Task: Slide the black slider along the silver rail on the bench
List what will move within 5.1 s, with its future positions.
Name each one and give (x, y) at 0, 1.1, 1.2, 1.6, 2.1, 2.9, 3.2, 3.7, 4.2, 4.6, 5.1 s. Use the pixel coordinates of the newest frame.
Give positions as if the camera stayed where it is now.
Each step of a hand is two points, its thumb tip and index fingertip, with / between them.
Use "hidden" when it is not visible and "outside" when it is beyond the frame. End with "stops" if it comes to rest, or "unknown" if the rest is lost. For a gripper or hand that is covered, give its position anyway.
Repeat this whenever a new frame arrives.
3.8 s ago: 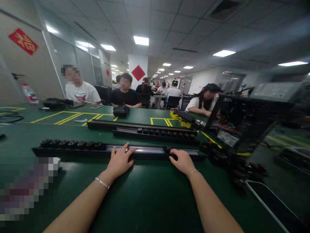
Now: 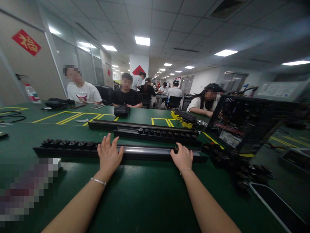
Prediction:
black slider: (176, 149) (180, 149) (180, 148) (182, 148) (185, 149) (188, 149) (189, 150) (192, 149) (195, 150) (196, 150) (197, 150)
left hand: (121, 147)/(117, 138) (119, 148)/(117, 144) stops
right hand: (173, 150)/(176, 144) (177, 151)/(180, 143) (178, 151)/(181, 143) (180, 151)/(182, 143) (182, 151)/(185, 143) (185, 151)/(188, 145) (185, 151)/(189, 144) (188, 151)/(194, 145) (192, 151)/(196, 145) stops

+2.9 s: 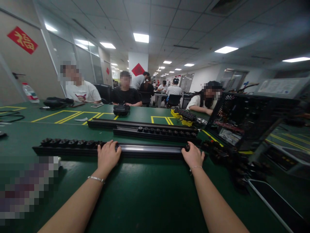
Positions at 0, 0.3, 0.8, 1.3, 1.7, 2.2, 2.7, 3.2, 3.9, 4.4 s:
black slider: (187, 147) (189, 148) (192, 147) (194, 147) (196, 148) (197, 148) (200, 148) (202, 148) (205, 149) (207, 149)
right hand: (185, 149)/(187, 143) (185, 149)/(189, 142) (188, 148)/(194, 143) (191, 149)/(196, 142) (191, 148)/(197, 144) (193, 148)/(197, 143) (196, 149)/(199, 143) (197, 149)/(200, 144) (200, 149)/(203, 146) (203, 149)/(206, 146)

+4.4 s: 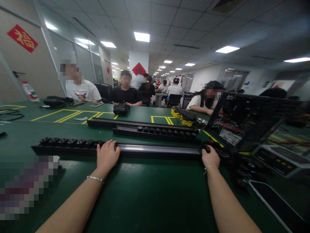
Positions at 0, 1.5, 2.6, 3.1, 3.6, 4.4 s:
black slider: (101, 143) hidden (104, 144) (104, 143) (105, 144) (107, 144)
left hand: (117, 147)/(116, 142) (109, 145)/(103, 139) (106, 145)/(104, 139) (107, 145)/(102, 139) (108, 145)/(102, 140) (111, 145)/(103, 140)
right hand: (203, 149)/(206, 147) (213, 157)/(211, 154) (183, 150)/(182, 146) (183, 150)/(182, 145) unknown

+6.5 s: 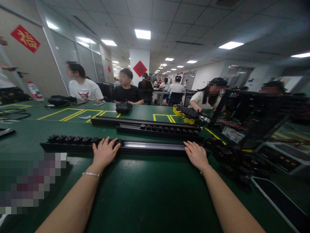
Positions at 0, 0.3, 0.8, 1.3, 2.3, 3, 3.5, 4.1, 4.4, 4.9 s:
black slider: (119, 142) (119, 142) (121, 142) (121, 142) (123, 142) (125, 142) (126, 142) (127, 143) (127, 143) (130, 143)

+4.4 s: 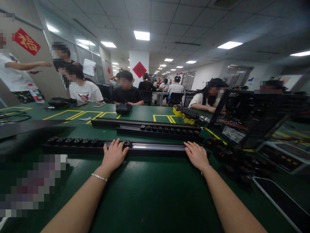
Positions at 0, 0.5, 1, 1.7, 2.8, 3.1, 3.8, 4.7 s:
black slider: (127, 144) (130, 144) (132, 145) (134, 145) (136, 144) (138, 145) (140, 145) (141, 145)
left hand: (127, 148)/(124, 142) (127, 148)/(126, 144) (131, 151)/(129, 144) (133, 153)/(131, 144) (130, 153)/(132, 145) (132, 153)/(133, 145) (135, 155)/(135, 146) (137, 155)/(138, 146)

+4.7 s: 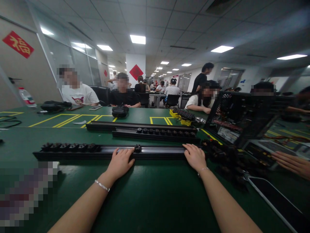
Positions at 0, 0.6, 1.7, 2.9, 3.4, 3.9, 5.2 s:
black slider: (138, 149) (139, 149) (142, 148) (150, 148) (154, 149) (158, 148) (164, 148)
right hand: (187, 150)/(183, 146) (181, 151)/(177, 147) (152, 159)/(145, 151) (160, 157)/(153, 152) (163, 157)/(157, 153) (168, 155)/(161, 153) (162, 149)/(165, 144)

